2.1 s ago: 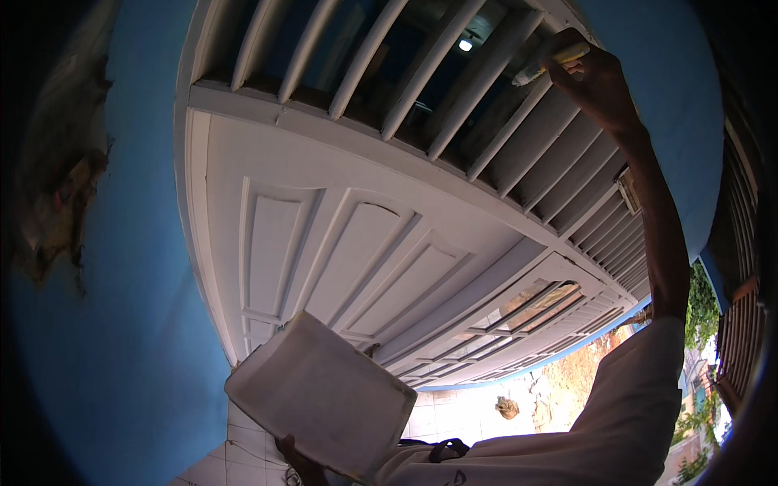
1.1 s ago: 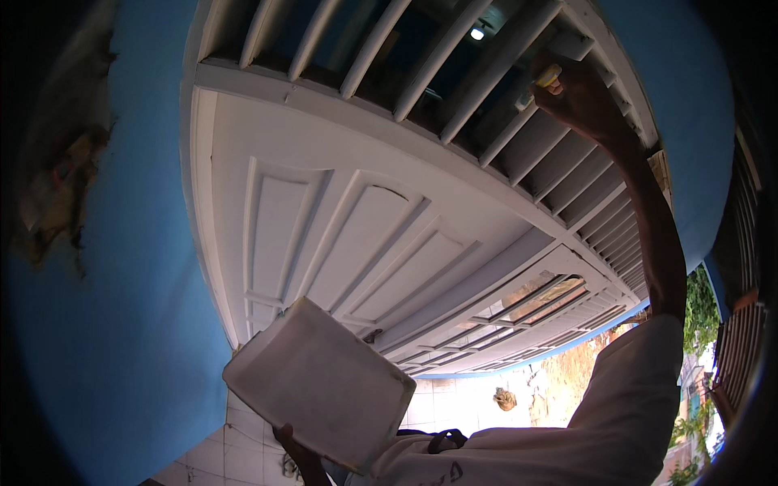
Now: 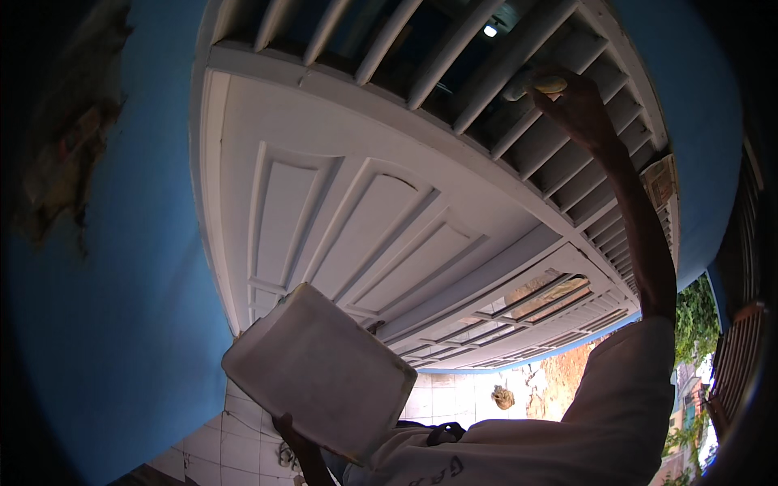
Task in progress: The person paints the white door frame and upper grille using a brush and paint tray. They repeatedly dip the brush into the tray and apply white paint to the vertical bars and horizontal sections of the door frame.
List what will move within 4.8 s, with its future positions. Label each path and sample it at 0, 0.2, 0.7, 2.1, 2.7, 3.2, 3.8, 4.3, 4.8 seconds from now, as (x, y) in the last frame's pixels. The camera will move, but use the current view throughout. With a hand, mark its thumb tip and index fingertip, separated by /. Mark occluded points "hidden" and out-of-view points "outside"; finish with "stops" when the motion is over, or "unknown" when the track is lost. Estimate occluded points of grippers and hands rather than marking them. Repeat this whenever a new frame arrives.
yellow-handled paintbrush: (535, 84) (516, 110) (577, 124) (516, 137) (529, 99) (544, 102) (583, 34) (598, 46) (582, 83)
right hand: (533, 90)/(534, 81) (511, 114)/(515, 108) (582, 134)/(574, 118) (521, 142)/(512, 140) (530, 99)/(535, 90) (537, 98)/(547, 93) (575, 34)/(585, 28) (589, 34)/(599, 36) (566, 69)/(581, 62)

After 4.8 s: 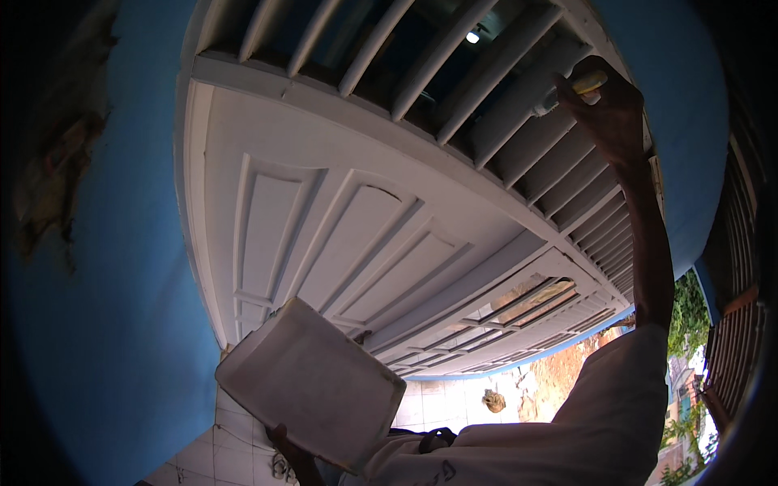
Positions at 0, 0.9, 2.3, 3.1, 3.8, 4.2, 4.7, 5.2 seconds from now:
yellow-handled paintbrush: (569, 92) (530, 98) (680, 157) (543, 3) outside outside (528, 14) (585, 23)
right hand: (554, 79)/(568, 72) (520, 102)/(530, 84) (680, 165)/(690, 156) (526, 5)/outside outside outside (507, 9)/(517, 8) (594, 26)/(583, 12)

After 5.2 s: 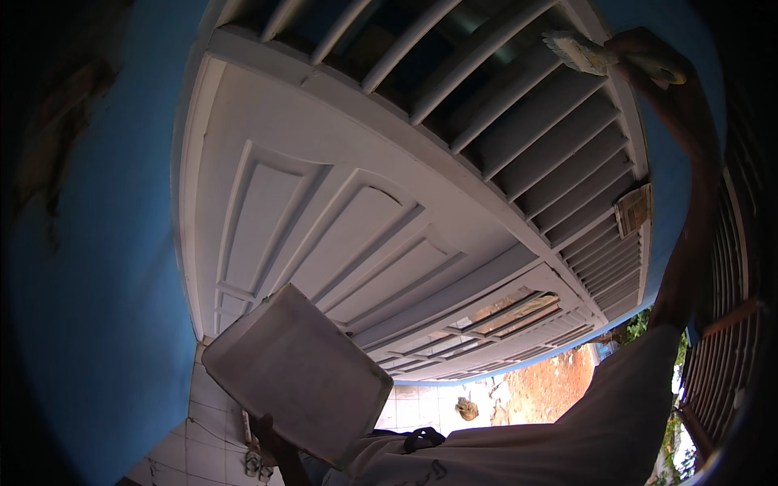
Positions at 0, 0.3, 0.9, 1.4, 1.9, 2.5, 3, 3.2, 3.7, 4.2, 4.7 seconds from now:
yellow-handled paintbrush: (611, 60) (535, 58) (550, 51) (513, 63) (495, 75) (502, 78) (574, 76) (568, 74) (496, 76) (481, 77) (486, 89)
right hand: (620, 64)/(611, 49) (551, 75)/(536, 56) (556, 53)/(540, 40) (518, 63)/(511, 59) (501, 76)/(490, 67) (512, 82)/(502, 73) (582, 63)/(573, 50) (569, 68)/(569, 60) (479, 75)/(492, 48) (466, 79)/(485, 66) (477, 90)/(492, 76)

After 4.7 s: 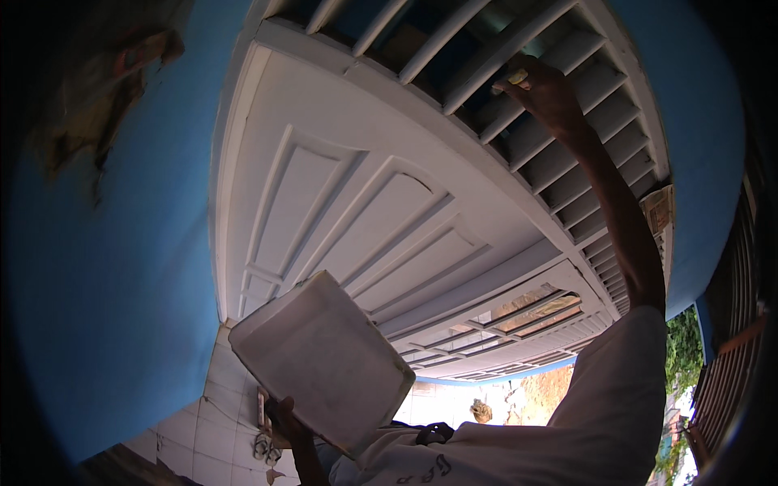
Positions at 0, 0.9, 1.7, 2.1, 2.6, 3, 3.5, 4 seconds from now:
yellow-handled paintbrush: (509, 81) (526, 84) (347, 324) (383, 324) (564, 123) (509, 96) (500, 94) (503, 93)
white rectangular paint tray: (321, 362) (321, 355) (311, 342) (325, 332) (328, 335) (334, 341) stops
left hand: (286, 402)/(282, 385) (286, 395)/(286, 378) (288, 380)/(279, 357) (291, 376)/(281, 356) (295, 378)/(285, 359) (298, 382)/(292, 366) stops
right hand: (501, 83)/(514, 70) (517, 87)/(532, 76) (350, 323)/(353, 317) (380, 329)/(389, 320) (565, 135)/(571, 123) (504, 99)/(512, 87) (489, 97)/(497, 85) (492, 94)/(501, 86)

